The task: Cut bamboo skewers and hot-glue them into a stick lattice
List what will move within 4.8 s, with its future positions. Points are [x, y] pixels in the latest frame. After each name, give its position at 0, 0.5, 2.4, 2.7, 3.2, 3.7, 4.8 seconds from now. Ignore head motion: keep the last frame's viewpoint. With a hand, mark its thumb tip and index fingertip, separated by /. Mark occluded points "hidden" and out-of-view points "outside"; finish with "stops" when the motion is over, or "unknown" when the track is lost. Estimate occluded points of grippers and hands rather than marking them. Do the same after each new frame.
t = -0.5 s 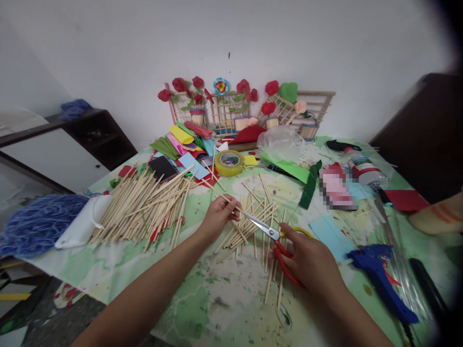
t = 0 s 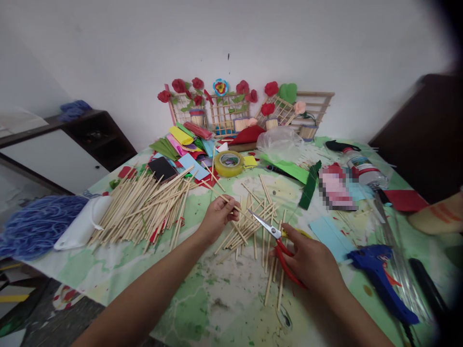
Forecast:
scissors with red and yellow handles: [279, 235] [279, 234] [228, 182] [235, 183] [242, 183] [234, 184] hidden
bamboo skewer: [224, 197] [220, 196] [198, 198] [221, 204] [224, 206] [239, 214] [218, 187]
left hand: [235, 200]/[234, 204] [227, 193]/[227, 198] [204, 186]/[209, 179] [225, 199]/[234, 191] [228, 203]/[236, 195] [239, 222]/[250, 210] [219, 199]/[225, 189]
right hand: [278, 246]/[282, 226] [281, 245]/[284, 223] [228, 177]/[231, 174] [247, 189]/[250, 188] [276, 205]/[275, 207] [239, 182]/[245, 178] unknown

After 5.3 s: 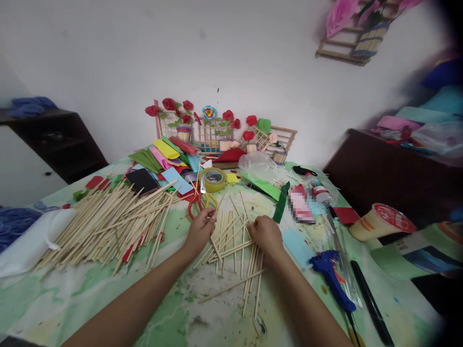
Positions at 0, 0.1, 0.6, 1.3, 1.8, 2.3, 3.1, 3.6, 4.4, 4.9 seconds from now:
bamboo skewer: [213, 218] [216, 218] [216, 220] [217, 220] [218, 222] [215, 228] [228, 256] [228, 255] [230, 259] [236, 249]
bamboo skewer: [231, 252] [231, 252] [231, 252] [239, 249] [243, 255] [242, 232] [231, 254] [231, 253] [233, 256] [239, 247]
left hand: [217, 215]/[217, 210] [221, 218]/[219, 216] [221, 219]/[219, 219] [222, 220]/[220, 219] [222, 221]/[220, 220] [224, 220]/[223, 221] [240, 240]/[235, 242] [240, 241]/[235, 244] [243, 246]/[238, 250] [244, 247]/[239, 249]
right hand: [251, 224]/[255, 227] [253, 224]/[256, 228] [263, 215]/[260, 224] [267, 228]/[269, 231] [269, 235]/[268, 235] [271, 211]/[269, 212] [245, 218]/[245, 214] [246, 218]/[246, 214] [246, 219]/[247, 216] [255, 213]/[256, 212]

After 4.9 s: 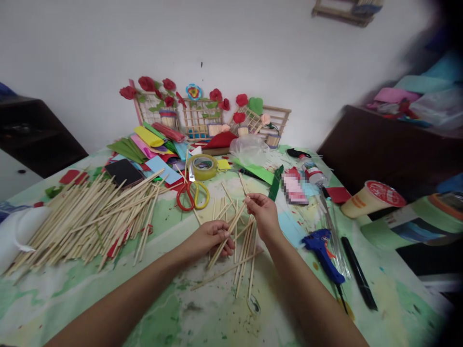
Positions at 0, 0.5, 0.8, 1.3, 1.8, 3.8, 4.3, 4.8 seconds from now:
blue hot glue gun: [321, 249] [321, 249] [321, 249] [321, 249] [321, 249] hidden [323, 230] [326, 235]
bamboo skewer: [226, 235] [239, 227] [240, 225] [241, 226] [240, 225] [222, 239] [235, 209] [277, 175]
bamboo skewer: [229, 233] [244, 226] [243, 225] [244, 226] [243, 226] [225, 239] [237, 210] [279, 176]
left hand: [235, 232]/[231, 234] [234, 237]/[232, 236] [233, 233]/[231, 234] [234, 237]/[232, 235] [235, 240]/[232, 238] [233, 232]/[231, 237] [247, 209]/[245, 211] [287, 185]/[281, 184]
right hand: [246, 198]/[247, 197] [268, 188]/[270, 187] stops

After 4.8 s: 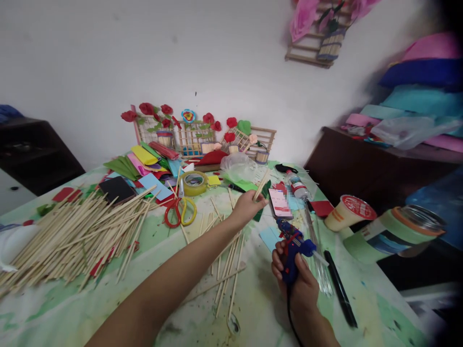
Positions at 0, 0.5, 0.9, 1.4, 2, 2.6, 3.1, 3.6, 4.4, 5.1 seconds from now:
blue hot glue gun: [294, 248] [291, 247] [291, 247] [301, 249] [307, 252] [306, 256] [314, 256] [250, 239] [263, 244] [230, 269]
bamboo skewer: [258, 192] [259, 206] [261, 216] [251, 188] [267, 229] [278, 225] [267, 238] [207, 251] [219, 266] [209, 252]
bamboo skewer: [260, 193] [261, 208] [262, 218] [253, 190] [267, 233] [280, 227] [268, 240] [211, 252] [224, 267] [212, 252]
left hand: [266, 201]/[262, 200] [262, 221]/[261, 207] [256, 224]/[255, 224] [250, 194]/[249, 197] [254, 226]/[255, 228] [287, 232]/[286, 233] [279, 233]/[280, 240] [219, 242]/[223, 238] [226, 270]/[230, 269] [216, 244]/[217, 245]
right hand: [296, 254]/[284, 250] [295, 258]/[281, 252] [296, 259]/[282, 252] [306, 259]/[292, 252] [311, 263]/[297, 253] [309, 271]/[294, 258] [315, 270]/[300, 256] [245, 250]/[240, 247] [245, 248]/[251, 245] [213, 286]/[221, 268]

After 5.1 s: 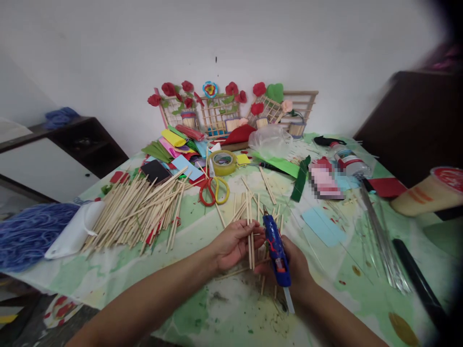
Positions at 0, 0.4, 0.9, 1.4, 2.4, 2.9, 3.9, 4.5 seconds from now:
blue hot glue gun: [277, 251] [272, 254] [268, 258] [272, 254] [302, 234] [317, 234] [311, 233] [312, 234]
bamboo skewer: [249, 231] [249, 232] [248, 229] [247, 225] [256, 243] [273, 235] [266, 230] [266, 230]
bamboo skewer: [252, 231] [253, 232] [252, 228] [251, 224] [260, 244] [276, 238] [269, 231] [269, 231]
left hand: [256, 223]/[257, 225] [260, 227]/[259, 229] [259, 226]/[257, 224] [257, 224]/[256, 224] [270, 241]/[269, 241] [271, 253]/[275, 258] [270, 247]/[270, 246] [270, 247]/[270, 247]
right hand: [257, 265]/[265, 248] [256, 267]/[261, 257] [260, 267]/[261, 265] [259, 260]/[261, 258] [288, 244]/[288, 237] [297, 238]/[298, 236] [299, 240]/[296, 242] [299, 240]/[299, 245]

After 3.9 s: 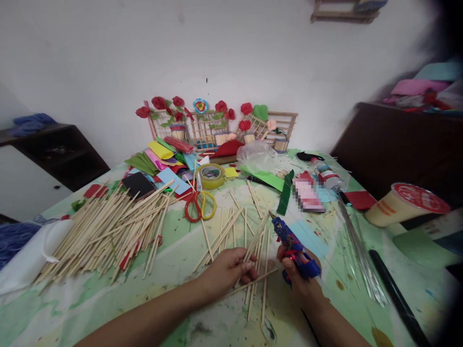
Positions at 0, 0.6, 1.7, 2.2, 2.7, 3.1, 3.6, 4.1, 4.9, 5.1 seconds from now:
right hand: [284, 257]/[281, 258] [283, 257]/[284, 262] [284, 257]/[283, 261] [288, 258]/[281, 242] [289, 265]/[283, 256] [293, 258]/[285, 253] [288, 254]/[286, 259] stops

